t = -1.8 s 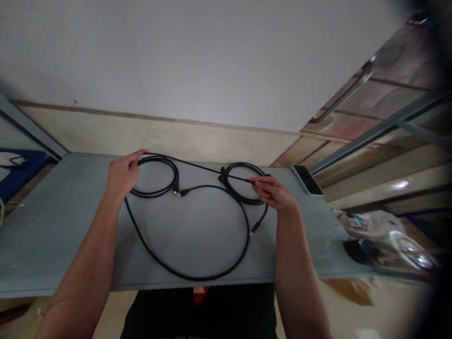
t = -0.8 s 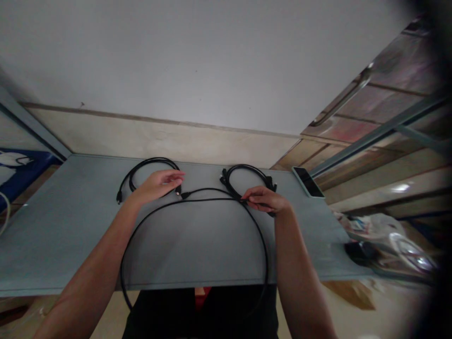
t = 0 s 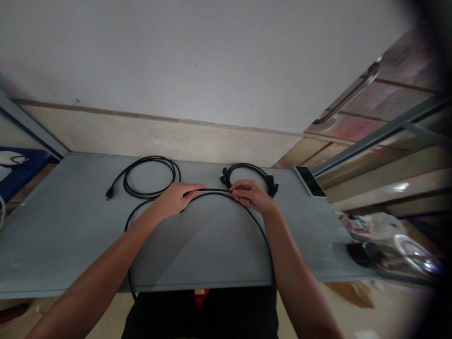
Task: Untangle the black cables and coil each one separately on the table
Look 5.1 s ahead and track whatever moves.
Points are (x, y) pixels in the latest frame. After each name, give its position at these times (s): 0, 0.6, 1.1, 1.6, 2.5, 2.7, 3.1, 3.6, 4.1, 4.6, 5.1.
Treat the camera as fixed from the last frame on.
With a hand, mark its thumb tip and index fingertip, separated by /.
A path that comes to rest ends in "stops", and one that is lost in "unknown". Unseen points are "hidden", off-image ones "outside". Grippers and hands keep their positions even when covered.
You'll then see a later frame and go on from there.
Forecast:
black HDMI cable: (201, 234) (199, 229) (199, 222) (209, 214) (201, 226) (202, 227) (212, 219) (214, 206) (214, 208) (222, 202) (220, 218)
left hand: (199, 192)/(208, 186) (185, 175)/(188, 181) (175, 165)/(176, 172) (176, 146)/(177, 151) (196, 191)/(196, 192) (196, 198)/(200, 195) (191, 192)/(196, 189) (180, 171)/(180, 169) (186, 175)/(188, 168) (206, 194)/(208, 193) (198, 182)/(195, 190)
right hand: (233, 193)/(231, 190) (230, 182)/(227, 182) (226, 184)/(222, 183) (247, 161)/(244, 161) (224, 195)/(219, 192) (230, 189)/(225, 187) (269, 164)/(269, 161) (256, 170)/(252, 176) (242, 188)/(237, 195) (228, 208)/(216, 204) (240, 178)/(239, 184)

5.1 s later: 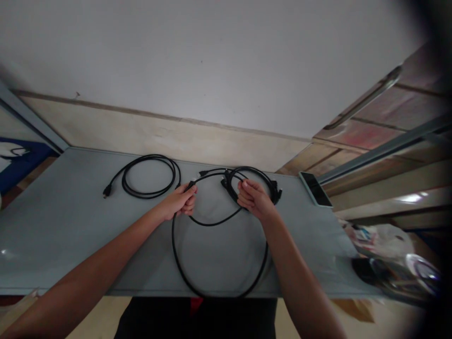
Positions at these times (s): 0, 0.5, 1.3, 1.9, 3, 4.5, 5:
black HDMI cable: (219, 224) (216, 221) (215, 232) (219, 219) (215, 220) (215, 205) (208, 215)
left hand: (198, 185)/(194, 193) (194, 179)/(190, 192) (207, 201)/(208, 196) (204, 190)/(206, 195) (202, 193)/(205, 188) (196, 190)/(199, 186) (193, 188)/(196, 187)
right hand: (242, 183)/(241, 189) (246, 178)/(243, 180) (215, 204)/(207, 191) (226, 189)/(220, 184) (224, 189)/(221, 193) unknown

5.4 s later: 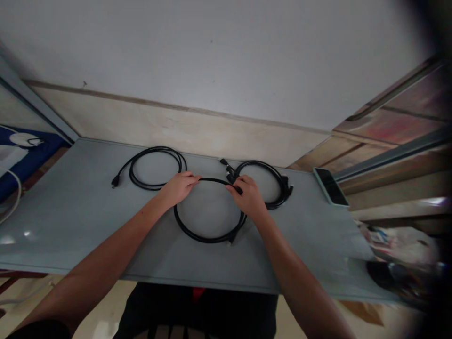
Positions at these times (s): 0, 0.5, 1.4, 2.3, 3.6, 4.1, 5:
black HDMI cable: (210, 209) (216, 209) (213, 213) (211, 210) (215, 210) (209, 234) (213, 216)
right hand: (227, 186)/(231, 191) (234, 181)/(236, 186) (229, 186)/(228, 187) (237, 180)/(233, 180) unknown

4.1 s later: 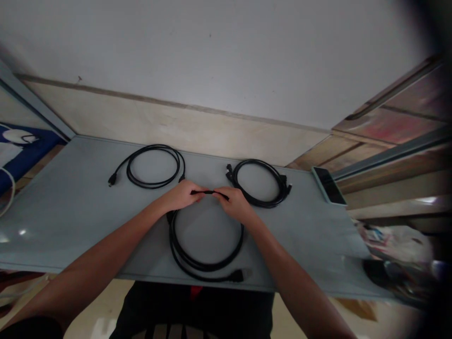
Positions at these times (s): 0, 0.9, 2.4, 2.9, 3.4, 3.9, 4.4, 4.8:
black HDMI cable: (207, 233) (211, 215) (215, 215) (211, 221) (215, 203) (211, 198) (212, 200) (213, 202)
left hand: (205, 196)/(212, 192) (193, 189)/(181, 186) (206, 187)/(208, 187) (208, 187)/(212, 188) (203, 178)/(205, 182) (196, 176)/(199, 170) (187, 174)/(180, 168) (184, 177)/(188, 169)
right hand: (214, 195)/(209, 194) (231, 181)/(228, 179) (226, 185)/(223, 183) (221, 192)/(218, 193) (239, 174)/(242, 185) (232, 181)/(229, 171) stops

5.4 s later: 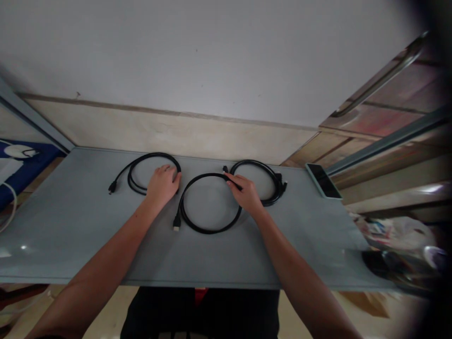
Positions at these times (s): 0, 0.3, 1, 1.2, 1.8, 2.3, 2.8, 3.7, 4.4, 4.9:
black HDMI cable: (210, 203) (210, 203) (209, 202) (211, 193) (155, 171) stops
black HDMI cable: (255, 182) (255, 182) (255, 182) (255, 182) (255, 182) (255, 182) (255, 182) (253, 181) (254, 180) (239, 197)
left hand: (176, 172)/(175, 170) (137, 165)/(126, 162) (195, 181)/(194, 178) (193, 178)/(196, 176) (139, 157)/(141, 154) (136, 162)/(137, 161) (138, 163)/(134, 163) (192, 181)/(199, 176) (222, 219)/(227, 222) (223, 216)/(229, 216)
right hand: (228, 181)/(223, 173) (228, 181)/(223, 173) (232, 180)/(227, 171) (237, 177)/(234, 166) (182, 164)/(179, 154) (175, 163)/(179, 157) (175, 175)/(178, 169) (245, 182)/(242, 182) (241, 184)/(242, 188) unknown

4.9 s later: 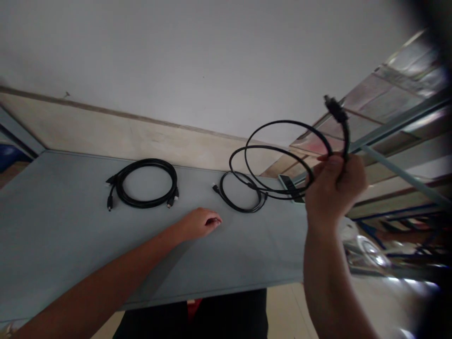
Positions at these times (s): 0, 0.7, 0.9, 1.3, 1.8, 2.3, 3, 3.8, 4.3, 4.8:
black HDMI cable: (230, 205) (208, 237) (205, 239) (205, 242) (199, 238) (197, 239) (202, 230) (224, 212) (224, 212) (204, 232)
left hand: (219, 223)/(223, 223) (200, 189)/(204, 195) (208, 208)/(207, 203) (236, 263)/(241, 240) (223, 278)/(224, 265) (208, 202)/(211, 198) (206, 199)/(205, 199) (136, 187)/(140, 185) (180, 191)/(185, 189) (200, 192)/(203, 189)

